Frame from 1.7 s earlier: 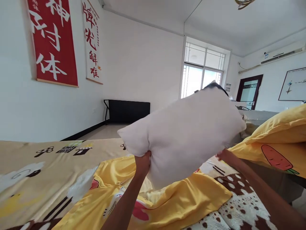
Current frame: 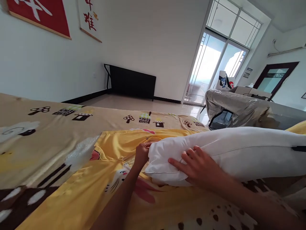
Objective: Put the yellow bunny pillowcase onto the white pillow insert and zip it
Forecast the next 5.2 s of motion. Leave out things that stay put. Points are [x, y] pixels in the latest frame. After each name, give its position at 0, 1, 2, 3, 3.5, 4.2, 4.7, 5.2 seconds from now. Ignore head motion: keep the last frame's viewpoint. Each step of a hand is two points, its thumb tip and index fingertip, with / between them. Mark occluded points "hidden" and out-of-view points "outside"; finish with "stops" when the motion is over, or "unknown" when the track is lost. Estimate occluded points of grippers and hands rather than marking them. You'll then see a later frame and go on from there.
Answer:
white pillow insert: [234, 153] [222, 135] [230, 175] [246, 176] [234, 146] [203, 149] [202, 147] [199, 152]
yellow bunny pillowcase: [127, 185] [127, 185] [127, 185] [127, 185] [145, 170] [138, 179] [141, 182] [139, 188]
left hand: [156, 147]/[159, 146] [143, 139]/[150, 134] [176, 163]/[171, 135] [175, 141]/[171, 135] [187, 190]/[183, 170] [124, 156]/[131, 159] [133, 158]/[138, 153] [132, 144]/[138, 136]
right hand: [183, 171]/[170, 159] [178, 146]/[175, 147] [189, 156]/[179, 154] [205, 143]/[199, 140] [192, 116]/[191, 119] [161, 143]/[153, 137] [163, 136]/[161, 137] [152, 154]/[151, 149]

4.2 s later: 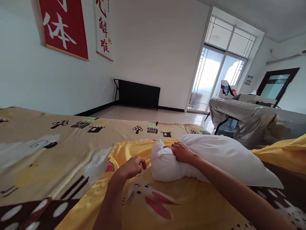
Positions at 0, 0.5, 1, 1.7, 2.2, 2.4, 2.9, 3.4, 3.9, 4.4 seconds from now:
white pillow insert: [215, 158] [214, 157] [212, 162] [213, 153] [219, 159] [226, 163] [227, 170] [224, 183] [242, 176] [241, 191]
yellow bunny pillowcase: [153, 192] [154, 195] [153, 202] [160, 198] [163, 202] [167, 196] [163, 203] [146, 180] [140, 182] [150, 164]
left hand: [139, 167]/[146, 170] [146, 169]/[150, 164] [145, 154]/[150, 147] [146, 150]/[147, 142] [140, 154]/[141, 153] [151, 145]/[151, 146] [166, 140]/[162, 143] [163, 156]/[160, 160] [165, 137]/[164, 137] [187, 152]/[188, 146]
right hand: [173, 153]/[165, 147] [175, 146]/[172, 147] [165, 164]/[164, 160] [166, 149]/[164, 149] [165, 152]/[164, 152] [166, 155]/[165, 153] [158, 169]/[153, 155] [180, 147]/[177, 137] [181, 159]/[175, 151] [185, 144]/[181, 138]

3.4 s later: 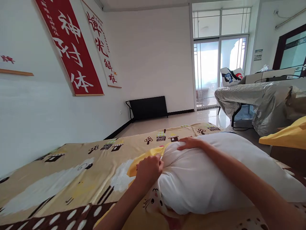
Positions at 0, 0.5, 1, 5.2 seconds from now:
white pillow insert: [222, 178] [232, 169] [236, 184] [233, 124]
yellow bunny pillowcase: [148, 182] [143, 184] [148, 168] [174, 140]
left hand: [159, 160]/[158, 164] [159, 143]/[161, 143] [176, 153]/[179, 148] [156, 144]/[159, 142]
right hand: [178, 149]/[177, 140] [173, 160]/[170, 154] [180, 146]/[177, 141] [233, 131]/[224, 122]

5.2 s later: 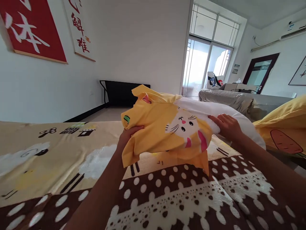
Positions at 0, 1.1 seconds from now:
white pillow insert: [218, 118] [197, 133]
yellow bunny pillowcase: [165, 128] [165, 149]
left hand: [147, 129]/[149, 129] [140, 152]/[142, 156]
right hand: [214, 125]/[209, 117] [165, 165]/[168, 168]

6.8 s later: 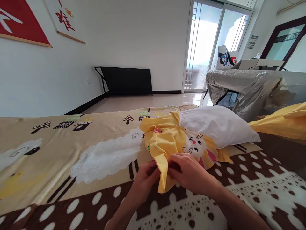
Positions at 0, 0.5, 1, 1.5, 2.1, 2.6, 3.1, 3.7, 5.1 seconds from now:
left hand: [166, 171]/[170, 162] [167, 175]/[166, 169] [164, 167]/[165, 158] [158, 162]/[160, 158] [160, 165]/[160, 166] [166, 169]/[166, 163] [164, 165]/[160, 161] [162, 160]/[164, 168] [161, 165]/[159, 161]
right hand: [167, 170]/[170, 173] [167, 162]/[172, 164] [166, 163]/[169, 166] [168, 167]/[172, 169] [168, 182]/[170, 186] [165, 169]/[171, 173] [164, 169]/[168, 170] [164, 167]/[168, 169] [163, 167]/[165, 170]

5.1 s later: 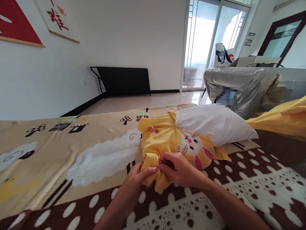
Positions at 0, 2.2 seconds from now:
white pillow insert: [211, 125] [190, 177]
yellow bunny pillowcase: [173, 144] [126, 161]
left hand: [158, 165]/[157, 162] [62, 170]/[60, 168]
right hand: [160, 167]/[162, 170] [125, 154]/[134, 144]

